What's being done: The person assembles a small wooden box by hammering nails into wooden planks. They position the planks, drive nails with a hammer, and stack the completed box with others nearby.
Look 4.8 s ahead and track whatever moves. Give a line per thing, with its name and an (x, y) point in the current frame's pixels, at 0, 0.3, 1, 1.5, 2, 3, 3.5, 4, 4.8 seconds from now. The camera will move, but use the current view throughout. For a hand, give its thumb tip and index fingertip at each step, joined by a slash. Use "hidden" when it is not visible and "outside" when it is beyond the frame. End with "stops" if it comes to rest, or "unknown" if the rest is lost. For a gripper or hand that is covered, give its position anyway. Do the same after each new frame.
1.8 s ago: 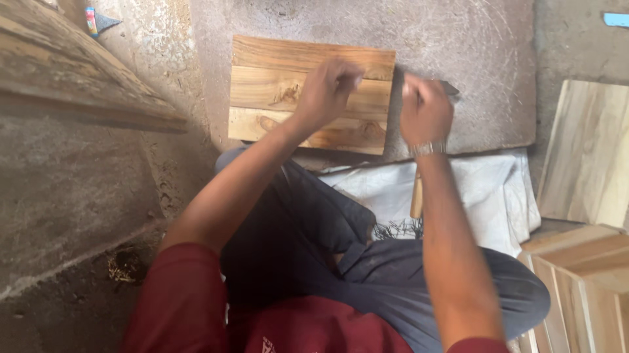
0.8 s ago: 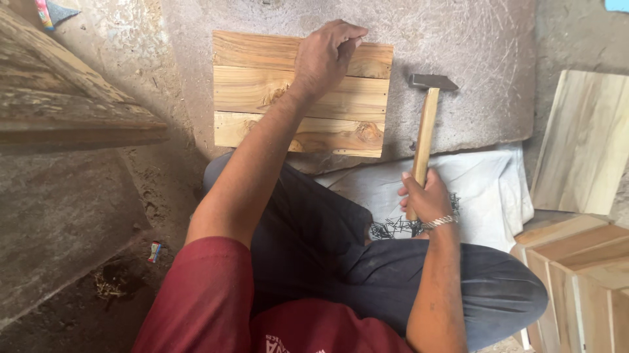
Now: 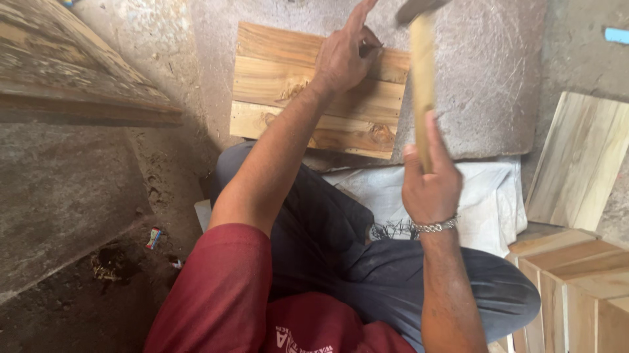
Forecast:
hammer with wooden handle: (423, 74) (408, 89) (484, 47) (489, 114) (457, 151) (465, 98) (465, 98) (465, 98) (461, 124)
left hand: (375, 51)/outside (375, 51)/outside (363, 49)/(365, 1) (365, 48)/(369, 11) (404, 231)/(402, 219) (375, 210)/(378, 209) (246, 34)/(252, 33) unknown
right hand: (409, 148)/(432, 119) (404, 152)/(424, 122) (404, 148)/(425, 119) (436, 180)/(472, 162) (435, 178)/(453, 161) (463, 168)/(492, 158) unknown

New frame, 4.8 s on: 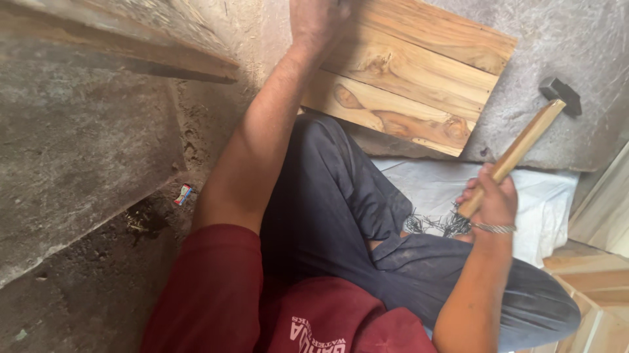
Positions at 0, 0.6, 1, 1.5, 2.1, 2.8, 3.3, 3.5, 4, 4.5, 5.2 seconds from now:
hammer with wooden handle: (521, 145) (409, 68) (406, 31) (456, 27) (390, 60) (463, 185) (466, 218) (492, 224) (497, 213) (496, 211) (451, 237)
small wooden plank box: (405, 74) (405, 74) (405, 74) (405, 74) (405, 74) (389, 83) (501, 152) (452, 153) (454, 132) (452, 113) (455, 167)
left hand: outside/(338, 1) outside/(335, 5) outside outside (332, 3)/outside (336, 54)/(302, 32) (482, 210)/(546, 200) (415, 226)/(443, 222) (411, 215)/(432, 203) (410, 110)/(391, 83) (371, 199)/(373, 152)
right hand: (485, 173)/(489, 169) (404, 138)/(429, 102) (391, 93)/(415, 55) (419, 108)/(452, 72) (392, 112)/(398, 74) (431, 227)/(462, 206) (441, 237)/(467, 218) (460, 241)/(486, 227) (469, 231)/(491, 216) (468, 230)/(489, 216) (413, 291)/(449, 252)

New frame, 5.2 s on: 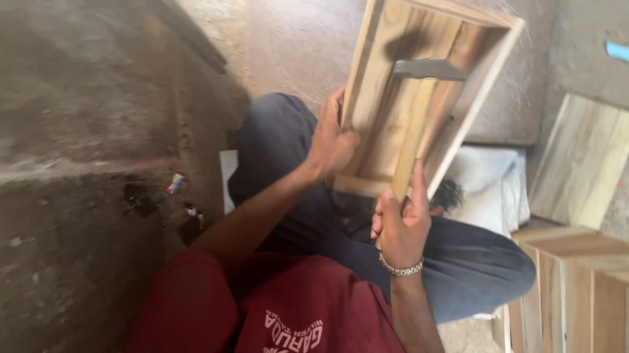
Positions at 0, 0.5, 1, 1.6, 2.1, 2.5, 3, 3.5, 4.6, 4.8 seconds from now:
hammer with wooden handle: (414, 135) (316, 129) (336, 108) (375, 126) (323, 127) (360, 121) (320, 127) (340, 110) (341, 143) (343, 162)
small wooden plank box: (418, 98) (313, 117) (311, 107) (314, 107) (321, 108) (318, 104) (319, 113) (315, 110) (314, 113) (311, 119)
left hand: (350, 132)/(346, 86) (293, 160)/(281, 120) (294, 159)/(280, 119) (298, 159)/(284, 119) (299, 160)/(285, 121) (298, 159)/(283, 119) (297, 161)/(283, 121) (296, 162)/(284, 122) (318, 173)/(284, 132) (326, 183)/(290, 138)
right hand: (387, 189)/(417, 158) (312, 187)/(335, 150) (315, 184)/(345, 149) (325, 183)/(364, 152) (307, 188)/(333, 155) (324, 182)/(356, 151) (310, 187)/(333, 154) (325, 180)/(346, 147) (331, 201)/(347, 162) (344, 203)/(343, 176)

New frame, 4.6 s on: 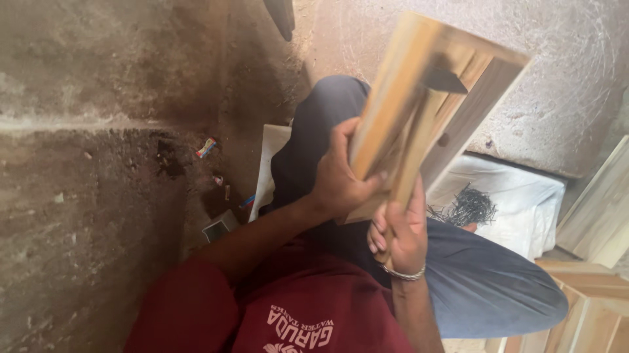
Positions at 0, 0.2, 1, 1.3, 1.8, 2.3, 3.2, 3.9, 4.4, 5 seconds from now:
hammer with wooden handle: (415, 147) (411, 167) (418, 171) (429, 166) (405, 136) (402, 140) (390, 144) (452, 184) (474, 267) (526, 174)
small wooden plank box: (428, 118) (421, 123) (433, 129) (440, 130) (442, 125) (441, 129) (429, 129) (486, 145) (579, 197) outside
left hand: (380, 173)/(355, 122) (389, 187)/(362, 130) (374, 181)/(361, 130) (357, 171)/(350, 122) (359, 174)/(355, 125) (358, 173)/(353, 126) (355, 172)/(350, 127) (410, 211)/(396, 147) (450, 228)/(486, 195) (539, 95)/outside
right hand: (393, 207)/(412, 167) (405, 212)/(404, 181) (409, 212)/(419, 182) (414, 210)/(432, 183) (395, 184)/(419, 155) (395, 184)/(419, 158) (387, 188)/(405, 164) (429, 223)/(452, 197) (489, 276)/(493, 236) (501, 197)/(519, 179)

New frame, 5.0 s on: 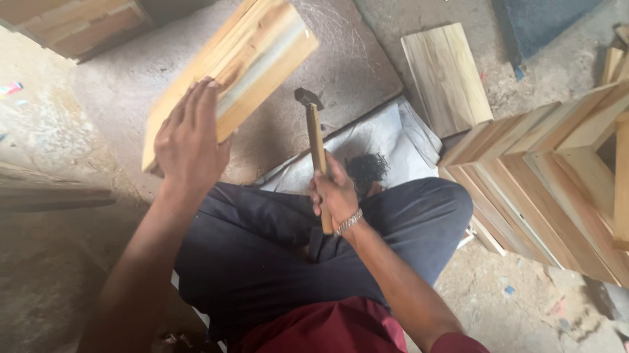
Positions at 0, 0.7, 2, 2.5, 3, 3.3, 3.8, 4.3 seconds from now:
hammer with wooden handle: (316, 149) (334, 113) (284, 121) (301, 113) (301, 116) (325, 106) (298, 83) (290, 41)
small wooden plank box: (231, 78) (230, 93) (197, 104) stops
left hand: (231, 129)/(210, 84) (251, 138)/(251, 115) (225, 115)/(224, 116) unknown
right hand: (315, 176)/(323, 153) (322, 149)/(342, 127) (263, 172)/(285, 148) (276, 161)/(296, 139) (281, 162)/(299, 137) (292, 167)/(308, 130) (269, 121)/(262, 95) (264, 51)/(262, 40)

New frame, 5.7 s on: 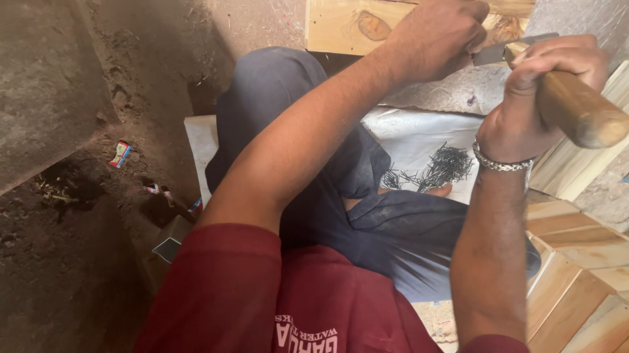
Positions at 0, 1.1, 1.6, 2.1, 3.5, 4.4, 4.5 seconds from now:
hammer with wooden handle: (550, 88) (539, 101) (534, 132) (522, 88) (532, 86) (533, 50) (537, 79)
left hand: (460, 59)/(460, 52) (460, 63)/(496, 26) (475, 57)/(505, 37) (461, 74)/(461, 48) (459, 80)/(462, 49) (457, 72)/(448, 48) (459, 79)/(456, 55)
right hand: (513, 62)/(527, 66) (506, 93)/(516, 91) (486, 128)/(504, 100) (462, 88)/(471, 81) (468, 82)/(470, 78) (467, 87)/(485, 70) (470, 85)/(480, 78)

